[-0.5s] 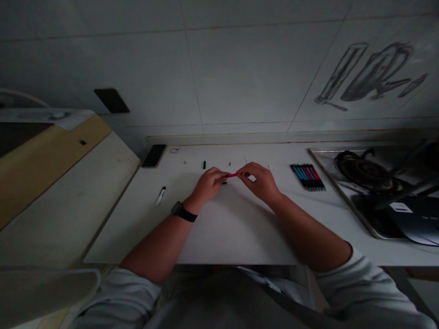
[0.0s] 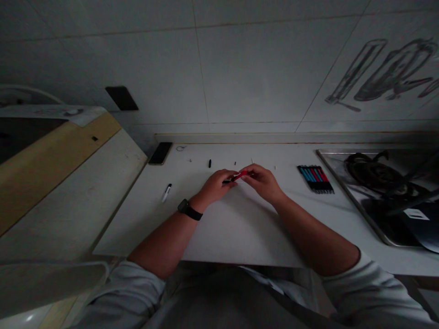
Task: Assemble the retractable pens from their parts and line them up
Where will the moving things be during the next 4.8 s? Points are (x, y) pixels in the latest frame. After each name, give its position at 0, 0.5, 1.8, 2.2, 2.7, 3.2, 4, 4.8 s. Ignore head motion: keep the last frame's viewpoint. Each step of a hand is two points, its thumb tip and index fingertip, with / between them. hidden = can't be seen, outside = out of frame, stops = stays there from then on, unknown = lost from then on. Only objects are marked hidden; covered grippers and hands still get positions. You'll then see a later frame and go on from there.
red pen barrel: (238, 175) (257, 164) (246, 181) (244, 181) (245, 180) (244, 181) stops
left hand: (235, 183)/(238, 175) (223, 183)/(224, 181) (230, 179)/(231, 179) (230, 176)/(227, 186) (231, 178)/(230, 175) (230, 177)/(228, 183) (231, 178)/(231, 184) (232, 183)/(232, 183)
right hand: (242, 177)/(242, 174) (256, 164)/(254, 161) (243, 181)/(239, 181) (242, 181)/(239, 182) (241, 180)/(239, 179) (241, 180)/(239, 180) (240, 182)/(237, 182) (239, 182)/(236, 182)

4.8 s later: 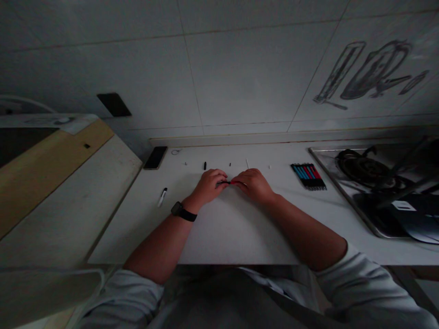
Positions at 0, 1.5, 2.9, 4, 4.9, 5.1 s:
red pen barrel: (237, 183) (252, 168) (272, 159) (298, 163) (291, 172) (291, 172)
black pen grip with refill: (226, 182) (249, 181) (269, 171) (301, 175) (299, 183) (299, 183)
right hand: (234, 183)/(231, 183) (252, 160)/(256, 154) (273, 149)/(276, 145) (295, 156)/(297, 153) (304, 164)/(300, 161) (300, 166)/(295, 162)

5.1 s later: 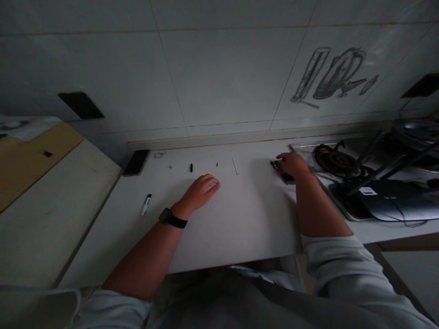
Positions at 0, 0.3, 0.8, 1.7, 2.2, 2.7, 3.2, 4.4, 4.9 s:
blue retractable pen: (282, 170) (283, 170) (283, 169) (230, 185) (227, 174) (283, 161) hidden (282, 171) (282, 171)
white pen barrel: (145, 205) (145, 205) (145, 205) (145, 205) (145, 205) (145, 205) (145, 205) (144, 205) (205, 180)
left hand: (219, 186)/(220, 186) (219, 186)/(220, 187) (219, 186)/(220, 186) (226, 192)/(225, 184) (218, 183)/(218, 183) (222, 190)/(224, 188) (223, 190)/(223, 189) (150, 204)/(142, 208) (203, 179)/(204, 177)
right hand: (282, 162)/(278, 159) (279, 162)/(276, 161) (277, 161)/(278, 160) (230, 190)/(227, 188) (234, 172)/(235, 167) (278, 152)/(279, 150) (277, 161)/(277, 160) (246, 165)/(244, 165) (257, 163)/(253, 159)

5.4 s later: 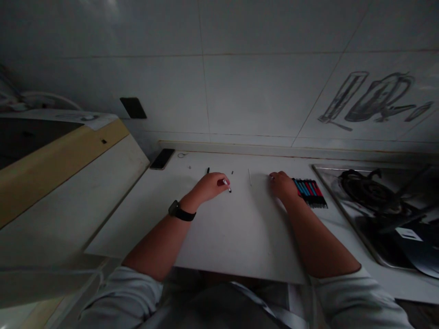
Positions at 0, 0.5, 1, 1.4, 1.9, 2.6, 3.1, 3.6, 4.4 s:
white pen barrel: (226, 184) (223, 186) (225, 186) (225, 184) (229, 190) (233, 188) (240, 205) stops
small white pen plunger: (272, 177) (270, 178) (269, 178) (251, 181) (239, 188) hidden hidden hidden hidden
left hand: (228, 187)/(228, 187) (227, 188)/(225, 188) (229, 189)/(227, 187) (231, 187)/(230, 187) (234, 193)/(235, 191) (239, 192)/(237, 187) (193, 169)/(190, 159) (191, 171)/(190, 163) (199, 165)/(200, 165)
right hand: (273, 181)/(269, 178) (275, 180)/(272, 177) (271, 180)/(269, 180) (251, 182)/(252, 182) (241, 189)/(240, 189) (237, 193)/(235, 192) (249, 206)/(245, 204) (242, 199)/(241, 194) (236, 181)/(233, 179)

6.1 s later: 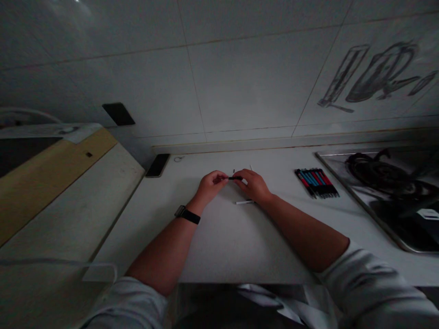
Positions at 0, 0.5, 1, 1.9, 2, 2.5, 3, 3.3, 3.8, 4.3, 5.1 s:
black pen grip: (232, 178) (231, 177) (231, 177) (231, 179) (233, 180) (222, 170) (224, 171) (231, 178) (234, 180) (230, 173) (228, 177)
small pen spring: (234, 171) (234, 171) (234, 171) (234, 171) (234, 171) (234, 169) (240, 171) (242, 176) (238, 178) hidden hidden
thin white ink refill: (250, 167) (250, 167) (250, 167) (250, 167) (250, 167) (250, 167) (250, 167) (250, 167) (250, 167) (250, 167) (243, 177)
left hand: (227, 180)/(227, 178) (227, 180)/(226, 178) (226, 180)/(225, 177) (227, 181)/(225, 178) (228, 183)/(228, 177) (219, 174)/(219, 174) (222, 175)/(222, 175) (228, 180)/(229, 181) (231, 183)/(231, 183) (227, 177)/(227, 177) (225, 181)/(225, 179)
right hand: (235, 180)/(232, 179) (234, 180)/(232, 176) (236, 179)/(235, 178) (237, 181)/(234, 178) (236, 181)/(233, 179) (240, 168)/(235, 168) (241, 173)/(239, 172) (244, 176)/(243, 175) (240, 177)/(242, 177) (250, 170)/(246, 168) (250, 177)/(248, 178)

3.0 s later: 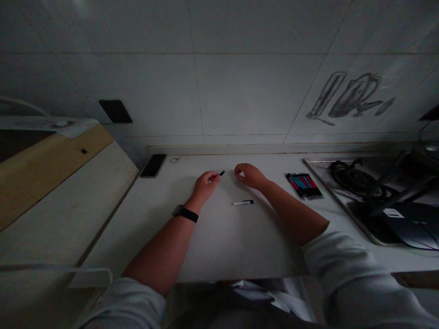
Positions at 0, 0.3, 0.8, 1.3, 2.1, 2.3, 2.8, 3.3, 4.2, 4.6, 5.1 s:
white pen barrel: (243, 202) (243, 202) (243, 202) (243, 202) (243, 202) (243, 202) (243, 202) (243, 202) (241, 199) (249, 175) (249, 179)
black pen grip: (222, 174) (229, 180) (231, 182) (227, 175) (226, 179) (226, 180) (227, 181) (229, 183) (215, 167) (224, 175) (224, 177)
thin white ink refill: (255, 170) (255, 170) (255, 170) (255, 170) (245, 178) (243, 180) (244, 180) (243, 181) (226, 158) (241, 173) (242, 177)
left hand: (219, 177)/(219, 177) (226, 182)/(226, 183) (228, 185)/(228, 185) (225, 179)/(225, 179) (222, 182)/(223, 181) (223, 183)/(224, 182) (224, 184)/(225, 183) (227, 186)/(227, 185) (214, 171)/(214, 169) (221, 178)/(221, 176) (221, 180)/(223, 178)
right hand: (237, 176)/(235, 175) (241, 178)/(240, 177) (238, 179)/(239, 179) (247, 173)/(243, 171) (245, 180)/(243, 181) (241, 180)/(238, 181) (241, 180)/(237, 182) (239, 181)/(236, 183) (239, 203)/(238, 202) (246, 176)/(244, 176) (244, 179)/(243, 179)

